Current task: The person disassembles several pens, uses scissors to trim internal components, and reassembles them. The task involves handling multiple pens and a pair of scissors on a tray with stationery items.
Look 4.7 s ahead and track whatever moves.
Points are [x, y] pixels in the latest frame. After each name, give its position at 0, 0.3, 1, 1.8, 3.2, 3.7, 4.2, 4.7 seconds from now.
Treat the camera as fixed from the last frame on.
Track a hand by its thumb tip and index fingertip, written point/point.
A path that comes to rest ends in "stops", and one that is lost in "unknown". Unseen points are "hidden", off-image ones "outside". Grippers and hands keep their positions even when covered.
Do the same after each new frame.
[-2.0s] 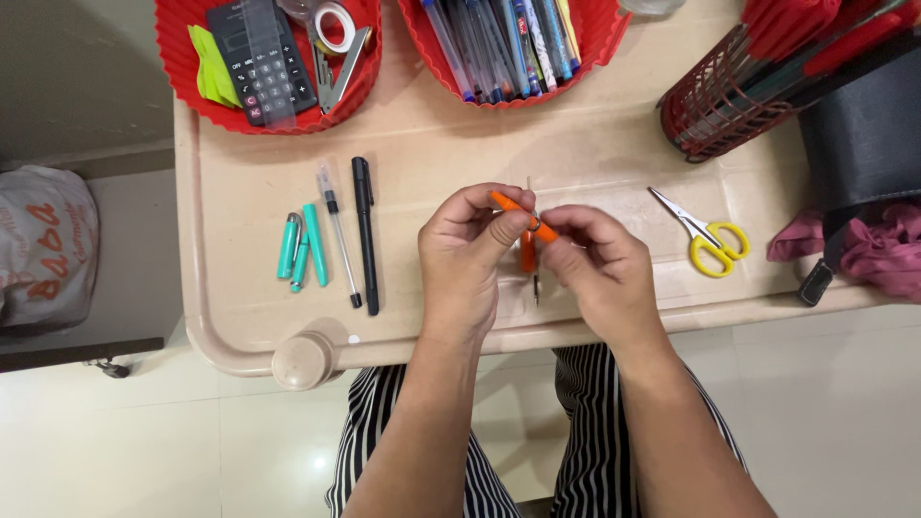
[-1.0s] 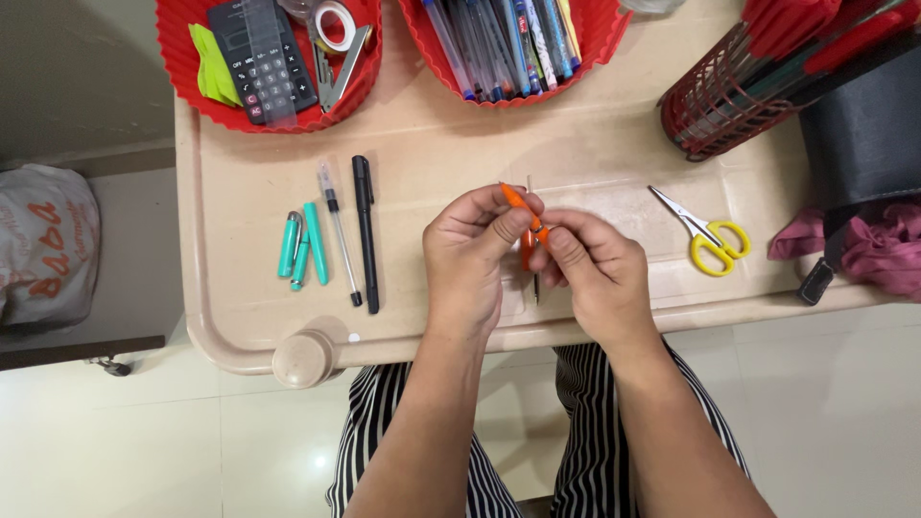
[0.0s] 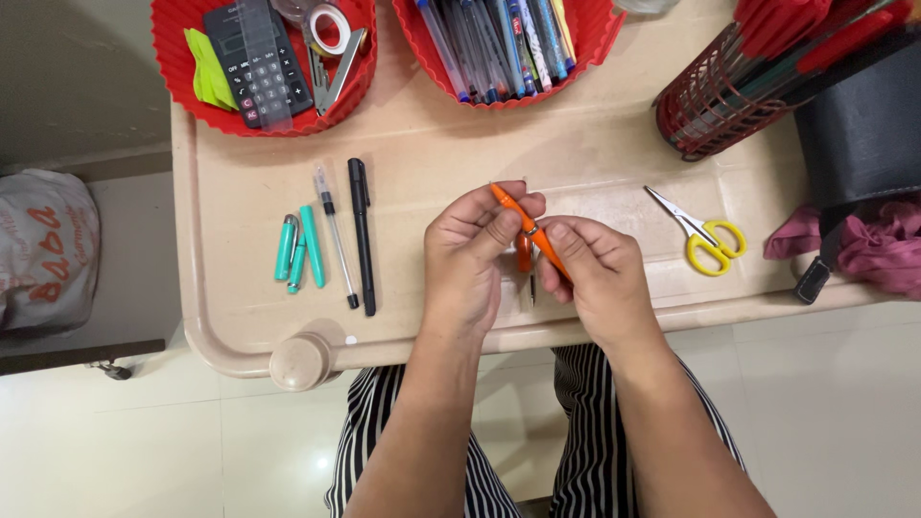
orange pen tip section with ink refill: [511, 206] [512, 203] [498, 202] [494, 203] [509, 208] [506, 207] [507, 208] [528, 247]
orange pen barrel: [551, 255] [552, 253] [538, 234] [571, 236] [597, 259] [594, 260] [609, 257] [644, 240]
left hand: [519, 208]/[521, 183] [521, 209]/[493, 175] [509, 204]/[503, 193] [489, 198]/[486, 187] [506, 201]/[503, 186] [504, 201]/[499, 183] [496, 200]/[487, 184] [521, 255]/[530, 233]
right hand: [559, 226]/[533, 231] [560, 225]/[535, 232] [544, 234]/[532, 230] [551, 240]/[561, 217] [560, 239]/[554, 226] [556, 242]/[556, 225] [566, 245]/[572, 222] [594, 230]/[605, 217]

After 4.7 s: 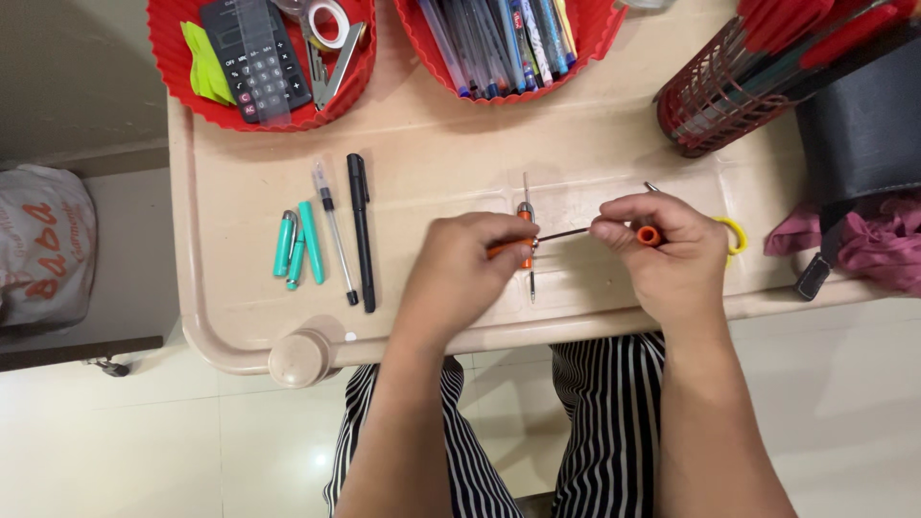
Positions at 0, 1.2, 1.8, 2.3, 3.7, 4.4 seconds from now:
orange pen tip section with ink refill: [530, 242] [531, 217] [534, 216] [549, 226] hidden hidden
orange pen barrel: [646, 235] [565, 240] stops
yellow-handled scissors: [699, 227] [703, 218] [635, 233] [616, 271] [605, 272] [603, 270]
left hand: [522, 250]/[532, 227] [523, 225]/[542, 204] [540, 212]/[548, 202] [564, 223]/[567, 219] [568, 240]/[568, 248] [566, 239]/[564, 244]
right hand: [596, 225]/[607, 211] [693, 221]/[698, 201] [624, 251]/[607, 197] [637, 289]/[595, 282] [609, 287]/[591, 288] [606, 285]/[587, 288]

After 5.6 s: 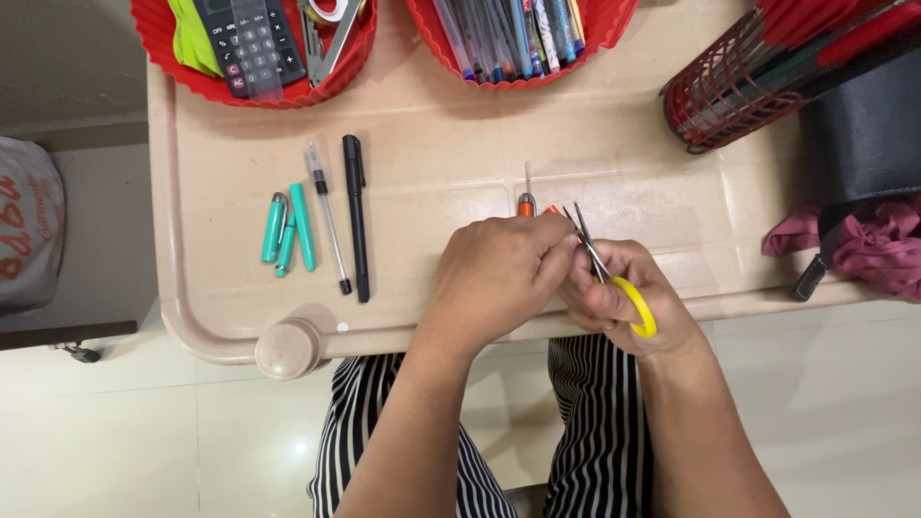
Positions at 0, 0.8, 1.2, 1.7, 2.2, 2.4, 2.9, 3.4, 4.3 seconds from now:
yellow-handled scissors: [606, 273] [599, 286] [592, 294] [601, 300] [589, 312] [594, 314] [589, 310] [593, 311] [585, 310]
left hand: [569, 243]/[564, 249] [557, 258]/[547, 265] [550, 259]/[534, 266] [563, 270]/[561, 272] [546, 274]/[551, 272] [552, 277]/[551, 278] [545, 279]/[552, 275] [560, 286]/[551, 288] [547, 286]/[546, 278]
right hand: [601, 291]/[593, 293] [582, 299]/[583, 309] [556, 322]/[569, 317] [591, 314]/[570, 305] [550, 330]/[565, 328] [557, 327]/[570, 332] [550, 328]/[567, 327] [567, 316]/[581, 328] [549, 323]/[567, 319]

